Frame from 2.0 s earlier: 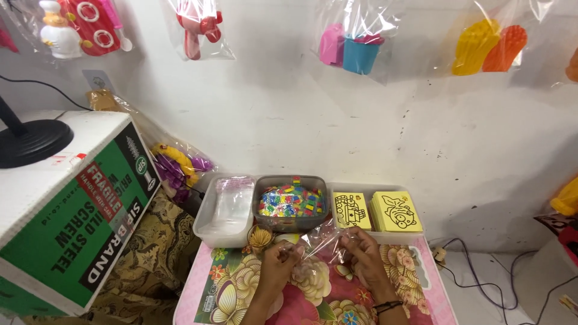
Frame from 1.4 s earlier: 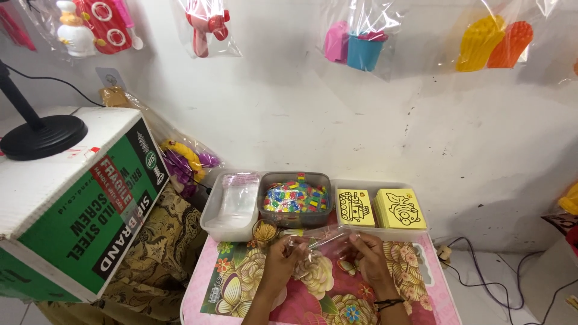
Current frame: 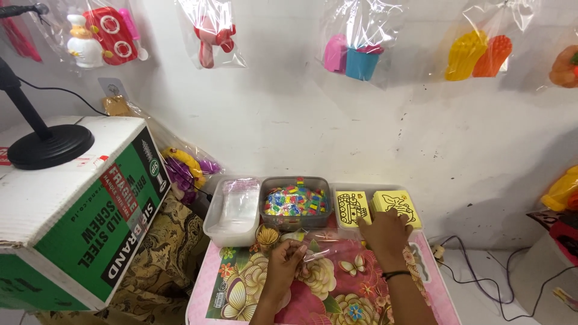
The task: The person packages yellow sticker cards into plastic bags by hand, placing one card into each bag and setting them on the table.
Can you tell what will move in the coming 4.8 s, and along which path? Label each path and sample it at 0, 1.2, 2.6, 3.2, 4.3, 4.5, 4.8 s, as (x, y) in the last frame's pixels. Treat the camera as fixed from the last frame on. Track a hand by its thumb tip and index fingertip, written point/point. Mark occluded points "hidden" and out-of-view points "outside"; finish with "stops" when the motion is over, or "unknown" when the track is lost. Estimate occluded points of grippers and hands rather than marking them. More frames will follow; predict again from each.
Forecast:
yellow card with tank drawing: (352, 208) (373, 241) (357, 248) (355, 247) (353, 251) stops
left hand: (305, 247)/(307, 250) (303, 243)/(302, 254) (308, 246)/(312, 252) (298, 241)/(312, 247) (304, 246)/(297, 245) (306, 249)/(310, 245) (309, 251)/(311, 237)
right hand: (358, 219)/(375, 226) (388, 241)/(391, 235) (373, 239)/(369, 232) (359, 245)/(365, 237) (365, 245)/(364, 235) stops

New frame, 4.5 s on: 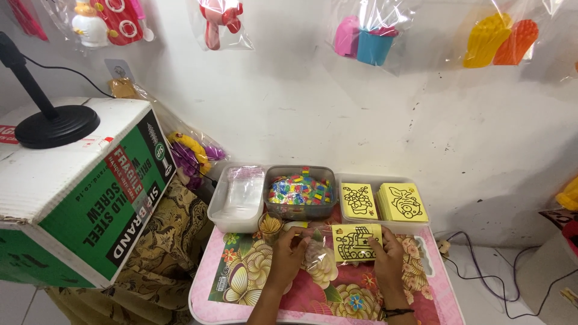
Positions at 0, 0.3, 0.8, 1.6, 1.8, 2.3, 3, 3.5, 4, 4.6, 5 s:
yellow card with tank drawing: (357, 243) (358, 243) (360, 243) (344, 239) (339, 241) (323, 242) (317, 243) (313, 242) stops
small multicolored packet strip: hidden hidden hidden hidden hidden hidden hidden hidden hidden (349, 196) (369, 240)
left hand: (308, 238)/(312, 234) (311, 240)/(313, 226) (312, 239)/(311, 232) (310, 236)/(313, 234) (317, 244)/(316, 233) (315, 241)/(312, 234) (313, 240)/(310, 232) (309, 237)/(307, 228) (308, 236)/(307, 226) (307, 237)/(306, 226) (307, 236)/(303, 223)
right hand: (370, 236)/(368, 227) (371, 237)/(370, 227) (372, 236)/(372, 227) (366, 236)/(368, 227) (363, 236)/(363, 230) (350, 244)/(350, 231) (346, 249)/(342, 236) (383, 233)/(373, 237) (296, 188)/(294, 202) (347, 199)/(354, 185) (374, 246)/(374, 236)

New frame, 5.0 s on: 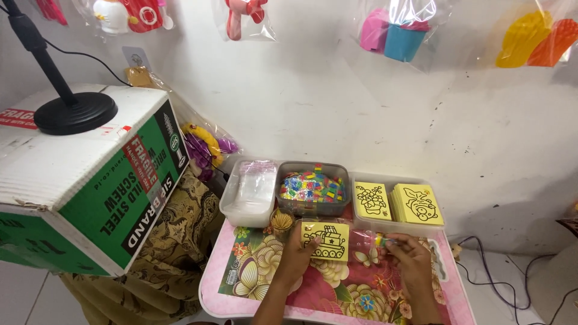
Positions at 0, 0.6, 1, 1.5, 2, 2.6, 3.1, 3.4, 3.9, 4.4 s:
clear plastic bag: (338, 242) (337, 242) (337, 243) (336, 243) (337, 244) (338, 243) (344, 249) (344, 253) stops
yellow card with tank drawing: (324, 241) (323, 241) (322, 242) (324, 243) (324, 242) (325, 242) (333, 249) (336, 252) stops
small multicolored packet strip: (382, 242) (367, 240) (386, 244) (379, 246) (379, 245) (369, 245) (367, 243) (345, 253) (343, 258) (348, 254)
left hand: (320, 235)/(316, 221) (318, 233)/(314, 220) (316, 235)/(302, 217) (318, 234)/(313, 219) (318, 234)/(311, 217) (319, 233)/(316, 219) (326, 240)/(332, 237) (339, 248)/(339, 250) (342, 253)/(342, 260) (339, 250)/(337, 257)
right hand: (387, 248)/(388, 237) (376, 238)/(376, 234) (391, 239)/(387, 236) (373, 245)/(375, 239) (375, 247)/(379, 230) (365, 247)/(371, 229) (372, 243)/(376, 233) (354, 252)/(358, 250) (351, 253)/(354, 252) (362, 247)/(360, 238)

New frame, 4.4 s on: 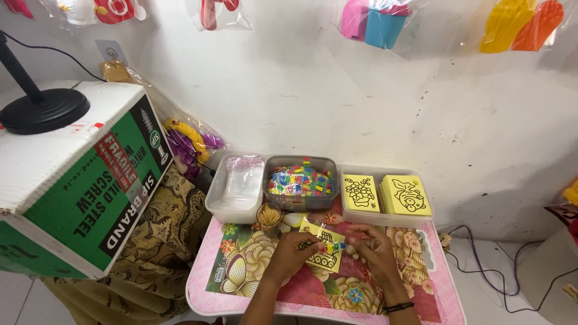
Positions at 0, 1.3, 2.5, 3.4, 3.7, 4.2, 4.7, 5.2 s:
clear plastic bag: (331, 247) (332, 247) (333, 241) (335, 250) (339, 257) stops
yellow card with tank drawing: (322, 246) (322, 245) (322, 240) (326, 248) (329, 255) stops
small multicolored packet strip: (335, 246) (338, 238) (328, 236) (332, 243) (332, 245) (330, 245) (329, 245) (327, 242)
left hand: (325, 243)/(323, 250) (323, 241)/(323, 246) (317, 237)/(324, 226) (325, 249)/(322, 229) (325, 244)/(327, 239) (323, 243)/(325, 238) (321, 242)/(302, 253) (319, 240)/(301, 250)
right hand: (350, 239)/(348, 230) (355, 235)/(351, 235) (350, 234)/(350, 238) (342, 243)/(350, 248) (340, 243)/(349, 249) (338, 248)/(336, 248) (336, 245)/(343, 252) (342, 241)/(343, 247)

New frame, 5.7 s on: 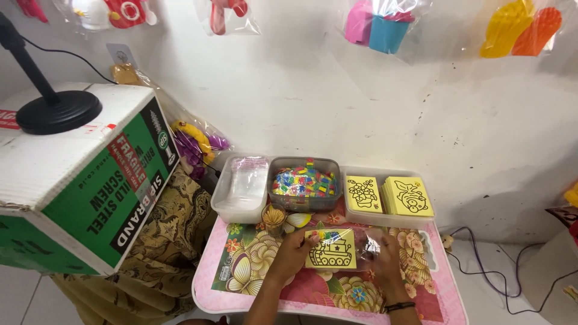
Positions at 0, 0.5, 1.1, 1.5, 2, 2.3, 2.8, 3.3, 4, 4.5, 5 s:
clear plastic bag: (340, 249) (336, 245) (343, 245) (329, 255) (324, 254) (324, 255) (337, 246) (339, 243) (335, 241) (333, 242) (331, 246)
wooden toothpick: hidden hidden hidden (282, 219) (278, 209) (276, 208) (372, 213) (383, 238) (362, 236) hidden hidden
left hand: (319, 235)/(324, 237) (318, 231)/(322, 236) (305, 243)/(314, 228) (314, 236)/(308, 245) (314, 237)/(302, 245) (315, 237)/(306, 246) (318, 235)/(319, 239) (313, 231)/(310, 240) (311, 228)/(313, 234) (309, 227)/(307, 236) (313, 227)/(312, 237)
right hand: (373, 232)/(360, 235) (354, 208)/(356, 199) (285, 226)/(287, 226) (290, 218)/(288, 220) (282, 207)/(284, 207) (282, 205)/(284, 204) (370, 215)/(369, 211) (395, 244)/(393, 240) (374, 238)/(372, 233) (361, 241)/(359, 235) (337, 254)/(338, 248)

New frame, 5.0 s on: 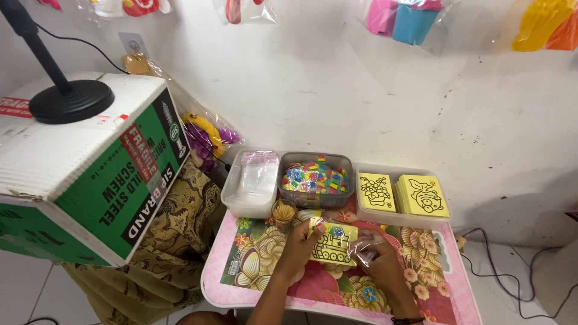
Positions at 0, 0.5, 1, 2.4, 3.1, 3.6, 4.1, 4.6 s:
clear plastic bag: (342, 245) (343, 245) (346, 249) (347, 253) (347, 252) (347, 254) (347, 261) (347, 260)
yellow card with tank drawing: (332, 243) (333, 243) (338, 249) (344, 261) stops
small multicolored packet strip: (331, 231) (333, 232) (339, 237) (345, 271) stops
left hand: (324, 225)/(323, 235) (324, 227)/(324, 235) (330, 231)/(333, 235) (330, 235)/(330, 227) (330, 235)/(337, 218) (330, 236)/(333, 220) (329, 231)/(332, 236) (327, 229)/(327, 228)
right hand: (347, 253)/(349, 247) (349, 254)/(347, 248) (345, 252)/(355, 258) (363, 245)/(376, 218) (363, 245)/(376, 218) (364, 246)/(362, 231) (364, 245)/(363, 241) (362, 244)/(362, 228)

